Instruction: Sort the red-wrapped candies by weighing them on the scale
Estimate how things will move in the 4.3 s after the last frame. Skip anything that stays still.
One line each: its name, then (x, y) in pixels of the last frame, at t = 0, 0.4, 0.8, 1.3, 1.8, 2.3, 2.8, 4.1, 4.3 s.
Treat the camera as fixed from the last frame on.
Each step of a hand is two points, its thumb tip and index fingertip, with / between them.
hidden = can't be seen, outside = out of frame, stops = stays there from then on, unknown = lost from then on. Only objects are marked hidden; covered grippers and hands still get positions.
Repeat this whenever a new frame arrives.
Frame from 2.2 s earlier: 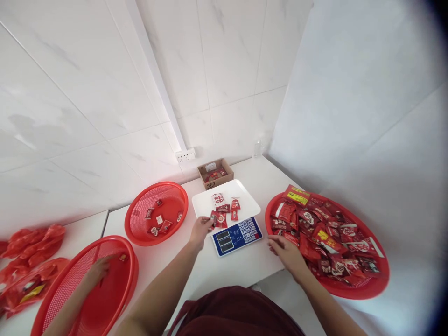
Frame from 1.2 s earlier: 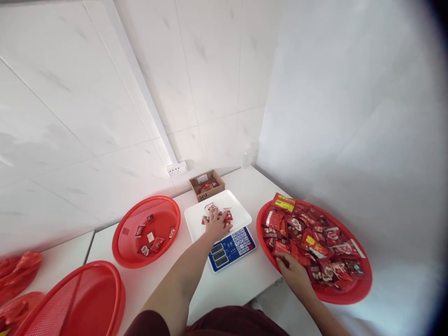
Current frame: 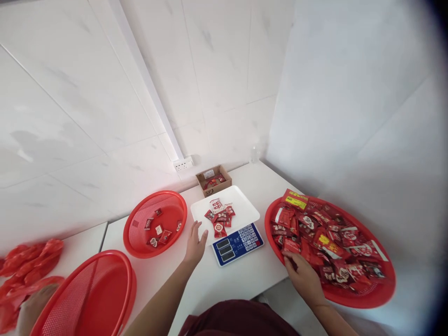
red plastic basket: (155, 224) (155, 224) (155, 224) (155, 224) (155, 224) (159, 241) (145, 307) (93, 307) (93, 307)
red plastic basket: (85, 299) (85, 299) (85, 299) (85, 299) (85, 299) (73, 320) (118, 234) (160, 218) (159, 218)
left hand: (205, 230)/(203, 222) (203, 249)/(199, 239) (219, 249)/(216, 235) (233, 238)/(231, 225) (184, 228)/(177, 220) (131, 261)/(117, 257) (120, 270)/(130, 252) (190, 213)/(188, 204) (215, 223)/(211, 213)

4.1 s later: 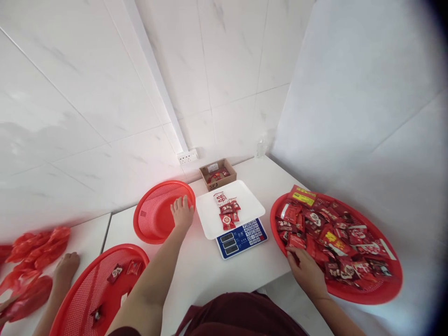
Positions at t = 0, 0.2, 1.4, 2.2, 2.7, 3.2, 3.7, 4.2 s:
white candy packet with red characters: (221, 198) (221, 198) (221, 198) (189, 200) (173, 204) stops
red candy with white label: (235, 205) (235, 205) (235, 205) (235, 205) (238, 205) (192, 203) (184, 215) (184, 215)
left hand: (194, 207)/(192, 198) (220, 217)/(215, 207) (213, 218)/(219, 207) (192, 198)/(185, 196) (245, 211)/(242, 204) (199, 209)/(197, 206) (191, 220)/(189, 217) (224, 235)/(223, 227)
right hand: (289, 253)/(286, 250) (289, 253)/(286, 251) (288, 253)/(286, 251) (288, 256)/(287, 252) (289, 255)/(287, 251) (289, 255)/(286, 250) (320, 246)/(321, 235) (333, 244)/(344, 240)

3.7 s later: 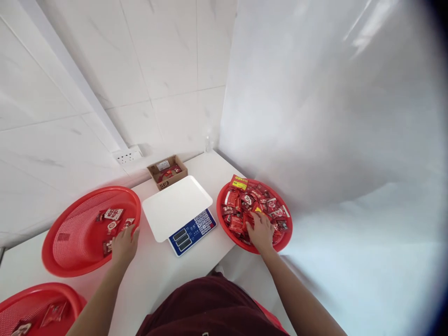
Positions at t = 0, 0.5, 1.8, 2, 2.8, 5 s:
orange-red square candy packet: hidden hidden (255, 205) (254, 204) (210, 226) (188, 206)
red candy with white label: hidden hidden hidden hidden (180, 204) (168, 201)
left hand: (137, 229)/(135, 226) (174, 235)/(174, 227) (189, 241)/(190, 233) (205, 237)/(204, 227) (175, 209)/(173, 209) unknown
right hand: (250, 222)/(251, 214) (258, 218)/(265, 213) (247, 207)/(250, 201) (244, 204)/(244, 200) (204, 218)/(203, 217) (250, 216)/(247, 211)

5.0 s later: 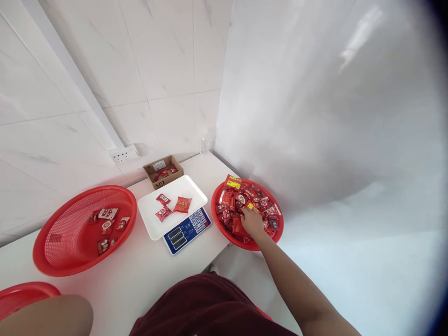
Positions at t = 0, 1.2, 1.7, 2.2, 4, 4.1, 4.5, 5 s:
dark red candy with white emblem: hidden hidden hidden hidden hidden hidden (178, 198) (187, 215)
right hand: (243, 214)/(240, 209) (256, 199)/(257, 198) (252, 205)/(252, 202) (259, 195)/(265, 195) unknown

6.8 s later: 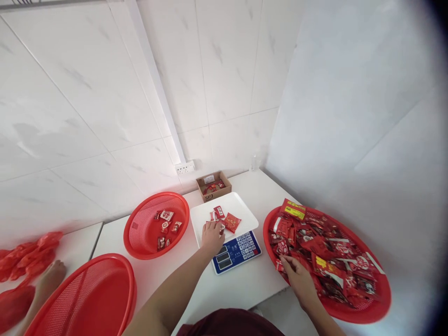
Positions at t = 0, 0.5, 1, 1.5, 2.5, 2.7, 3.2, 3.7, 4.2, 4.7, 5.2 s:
red plastic basket: (84, 301) (84, 301) (84, 301) (84, 301) (84, 301) (84, 301) (58, 325) (127, 230) (158, 235) stops
red plastic basket: (156, 225) (156, 225) (156, 225) (156, 225) (156, 225) (157, 226) (153, 255) (127, 332) (106, 327) (89, 330) (65, 334)
white candy packet with red characters: (167, 215) (167, 215) (167, 215) (167, 215) (167, 215) (167, 216) (173, 242) outside outside outside outside
red candy with round white emblem: (165, 225) (165, 225) (165, 225) (165, 225) (165, 225) (165, 227) (162, 253) (136, 322) (117, 318) (103, 320) (87, 322)
red candy with white label: (176, 227) (176, 227) (176, 227) (176, 227) (176, 227) (176, 228) (169, 270) hidden hidden hidden hidden
left hand: (223, 233)/(223, 224) (233, 230)/(225, 216) (235, 226)/(226, 212) (227, 227)/(220, 213) (167, 237)/(149, 231) (148, 248)/(125, 245) (122, 270)/(107, 265) (114, 272)/(132, 249) (123, 263)/(119, 245) unknown

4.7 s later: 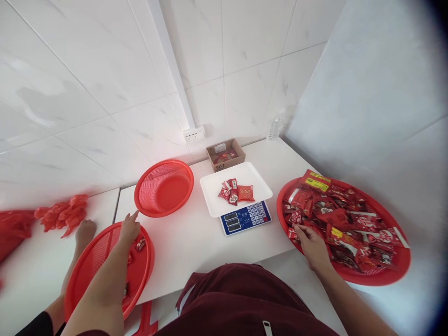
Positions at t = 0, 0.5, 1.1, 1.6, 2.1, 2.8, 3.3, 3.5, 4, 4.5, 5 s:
red plastic basket: (118, 272) (97, 277) stops
white candy packet with red characters: (124, 287) (102, 286) (102, 286) (102, 286) (102, 286) (102, 286) (102, 286) (102, 286) hidden hidden hidden
red candy with round white emblem: (131, 263) (119, 263) (119, 263) (119, 263) (119, 263) (119, 263) (119, 263) (119, 263) hidden hidden hidden
orange-red square candy packet: (245, 193) (245, 193) (245, 193) (245, 193) (245, 193) (244, 188) (184, 193) (184, 196) (182, 203) stops
tiny bright red candy: (293, 233) (292, 234) (291, 234) (292, 234) (292, 234) (293, 234) (291, 234) (273, 217) (228, 189) stops
right hand: (293, 226)/(292, 226) (294, 226)/(292, 226) (294, 227)/(292, 227) (295, 227)/(292, 227) (295, 227)/(291, 226) (296, 227)/(292, 227) (295, 226)/(291, 225) (277, 215)/(274, 211) (300, 206)/(304, 194) (329, 215)/(331, 208) (318, 217)/(319, 210)

